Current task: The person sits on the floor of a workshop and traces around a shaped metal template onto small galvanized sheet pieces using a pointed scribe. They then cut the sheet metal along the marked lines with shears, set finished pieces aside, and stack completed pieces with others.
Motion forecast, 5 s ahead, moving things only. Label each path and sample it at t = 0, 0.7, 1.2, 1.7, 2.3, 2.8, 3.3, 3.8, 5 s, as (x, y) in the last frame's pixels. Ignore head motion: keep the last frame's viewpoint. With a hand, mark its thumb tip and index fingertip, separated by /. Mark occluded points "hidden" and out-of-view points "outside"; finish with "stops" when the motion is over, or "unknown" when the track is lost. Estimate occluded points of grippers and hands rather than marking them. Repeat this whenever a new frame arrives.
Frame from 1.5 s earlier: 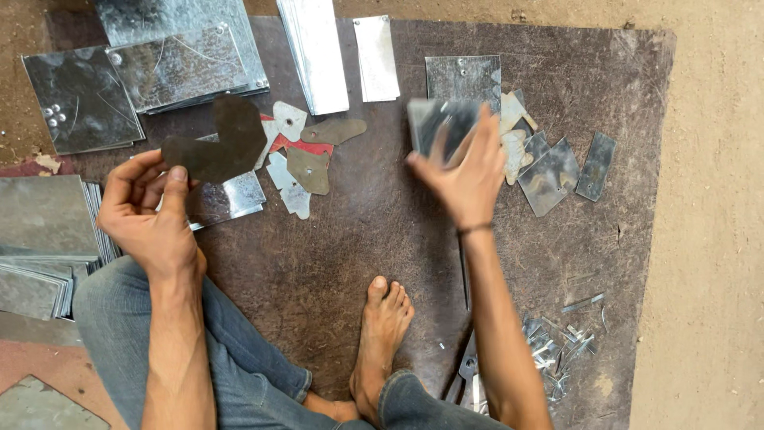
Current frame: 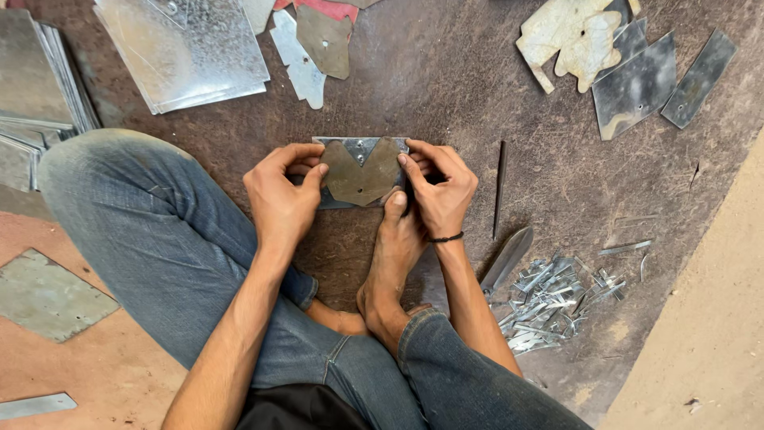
V-shaped olive metal template: (361, 176) (360, 177) (360, 178) (359, 178) (360, 178) (364, 188) (361, 178) (342, 173) (347, 175)
pointed dark metal scribe: (498, 189) (498, 189) (498, 189) (498, 189) (498, 189) (498, 189) (497, 183) (386, 152) (409, 150)
small galvanized sheet: (361, 171) (360, 173) (360, 173) (360, 173) (360, 173) (366, 185) (363, 182) (342, 178) (353, 179)
left hand: (320, 166)/(317, 147) (322, 166)/(318, 147) (321, 166)/(318, 148) (320, 166)/(317, 148) (320, 165)/(306, 141) (326, 180)/(320, 152) (365, 217)/(356, 181) (367, 205)/(351, 194) (360, 203)/(353, 184)
right hand: (405, 157)/(411, 143) (405, 162)/(408, 152) (403, 162)/(407, 152) (403, 163)/(407, 153) (402, 162)/(407, 141) (404, 174)/(415, 150) (473, 201)/(480, 201) (345, 172)/(346, 154) (350, 153)/(374, 148)

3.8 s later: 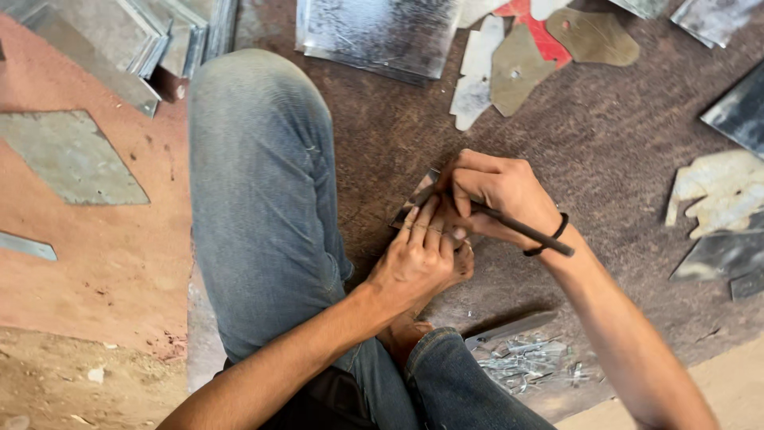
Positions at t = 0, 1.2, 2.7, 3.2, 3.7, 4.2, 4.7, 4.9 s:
V-shaped olive metal template: (442, 201) (443, 202) (453, 206) (463, 214) (470, 237) (468, 238) (469, 234) (462, 226)
pointed dark metal scribe: (511, 223) (530, 229) (579, 249) (538, 291) (487, 315) (438, 320) (485, 334) (515, 341)
small galvanized sheet: (432, 197) (440, 201) (443, 208) (454, 205) stops
left hand: (451, 246)/(439, 225) (442, 236)/(443, 213) (466, 241)/(478, 214) (464, 234)/(484, 221) (474, 234)/(495, 218) (477, 249)/(490, 220) (474, 234)/(483, 223) (469, 248)/(482, 229)
right hand: (457, 214)/(474, 205) (467, 194)/(498, 209) (513, 218)/(539, 236) (508, 240)/(517, 261) (480, 258)/(483, 280) (446, 265)/(443, 289) (470, 276)/(471, 298) (505, 277)/(508, 297)

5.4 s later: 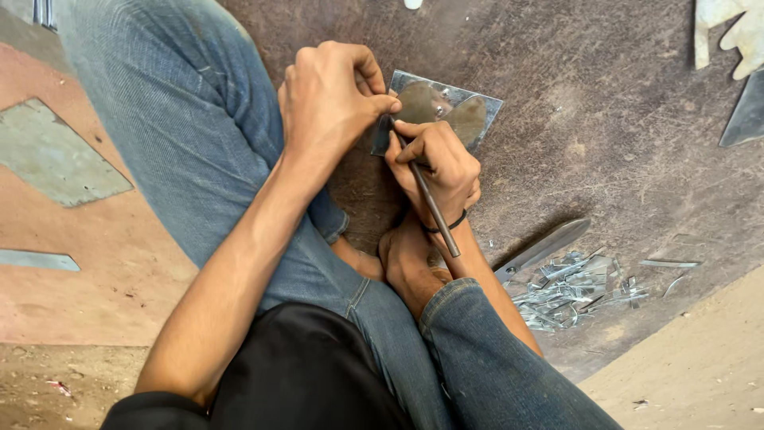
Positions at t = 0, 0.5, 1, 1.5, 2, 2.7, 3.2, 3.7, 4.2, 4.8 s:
V-shaped olive metal template: (438, 119) (434, 123) (436, 131) (447, 128) outside outside outside outside outside (439, 120)
pointed dark metal scribe: (425, 191) (407, 203) (432, 233) (601, 149) (593, 144) (603, 143) stops
small galvanized sheet: (438, 119) (434, 115) (439, 126) (447, 139) outside outside stops
small galvanized sheet: outside outside outside outside outside outside (557, 19) (430, 135) (438, 115) (442, 116)
left hand: (395, 98)/(374, 89) (396, 96)/(370, 88) (400, 101)/(375, 92) (424, 118)/(397, 90) outside outside outside outside outside (404, 95)/(398, 78)
right hand: (390, 139)/(405, 154) (387, 147)/(405, 162) (422, 178)/(428, 197) (556, 167)/(607, 160) (550, 166)/(590, 154) outside (489, 41)/outside (439, 127)/(511, 78) (406, 161)/(464, 76) (490, 119)/(501, 111)

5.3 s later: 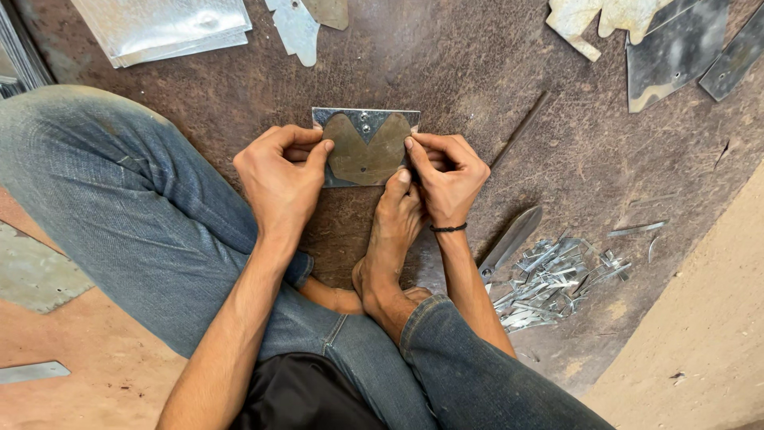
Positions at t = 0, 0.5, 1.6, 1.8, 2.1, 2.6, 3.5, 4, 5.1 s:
V-shaped olive metal template: (365, 154) (364, 155) (364, 154) (365, 155) (365, 154) (366, 159) (349, 148) (351, 156) (352, 148)
pointed dark metal scribe: (516, 134) (516, 134) (516, 134) (516, 134) (516, 134) (516, 134) (424, 129) (346, 94) (428, 165)
small galvanized sheet: (365, 147) (364, 148) (364, 148) (365, 147) (366, 147) (370, 152) (358, 155) (369, 164) (364, 157)
left hand: (325, 141)/(317, 131) (324, 140)/(315, 130) (322, 138)/(317, 134) (322, 138)/(317, 134) (322, 138)/(317, 136) (330, 147)/(314, 115) (364, 194)/(354, 162) (370, 175)/(355, 178) (367, 185)/(354, 153)
right hand: (412, 141)/(419, 133) (411, 142)/(417, 135) (410, 145)/(416, 137) (410, 144)/(417, 137) (411, 144)/(416, 137) (412, 148)/(426, 119) (374, 153)/(398, 147) (324, 148)/(322, 130) (387, 170)/(401, 159)

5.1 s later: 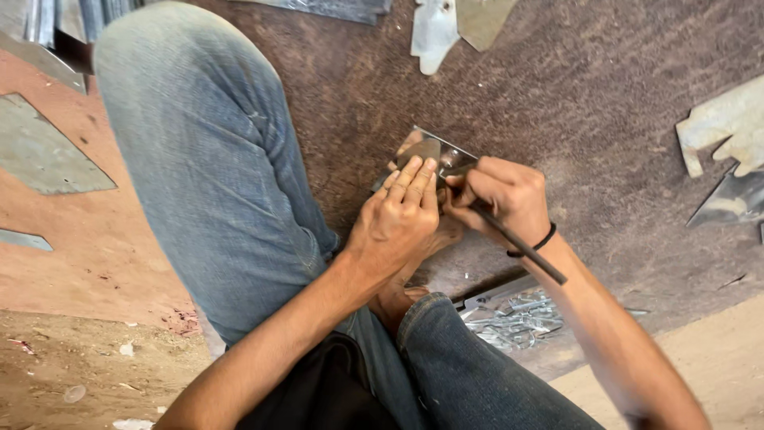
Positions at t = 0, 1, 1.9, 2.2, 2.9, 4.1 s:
V-shaped olive metal template: (427, 165) (428, 161) (450, 171) (454, 171) (448, 159) (441, 171)
pointed dark metal scribe: (505, 232) (548, 230) (447, 275) (431, 279) (514, 295) (427, 279)
small galvanized sheet: (427, 167) (441, 172) (453, 183) (453, 181) (453, 177) (451, 183)
left hand: (427, 206)/(427, 171) (447, 204)/(452, 183) (472, 194)/(481, 180) (474, 195)/(468, 183) (463, 204)/(469, 185) (424, 155)/(405, 146)
right hand: (454, 203)/(475, 203) (497, 189)/(512, 195) (451, 225)/(456, 240) (428, 228)/(435, 241) (500, 236)/(502, 255) (413, 234)/(424, 247)

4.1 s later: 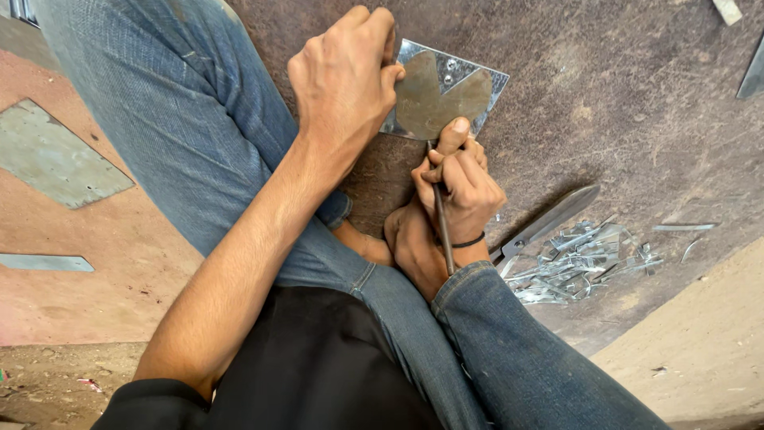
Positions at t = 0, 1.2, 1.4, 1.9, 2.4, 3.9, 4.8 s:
V-shaped olive metal template: (438, 103) outside outside outside (387, 5) stops
pointed dark metal scribe: (441, 211) (602, 99) stops
small galvanized sheet: (443, 94) outside outside outside outside outside outside
left hand: (404, 65)/(380, 54) outside outside (341, 7)/outside outside outside outside
right hand: (415, 164)/(429, 174) outside outside outside outside outside outside

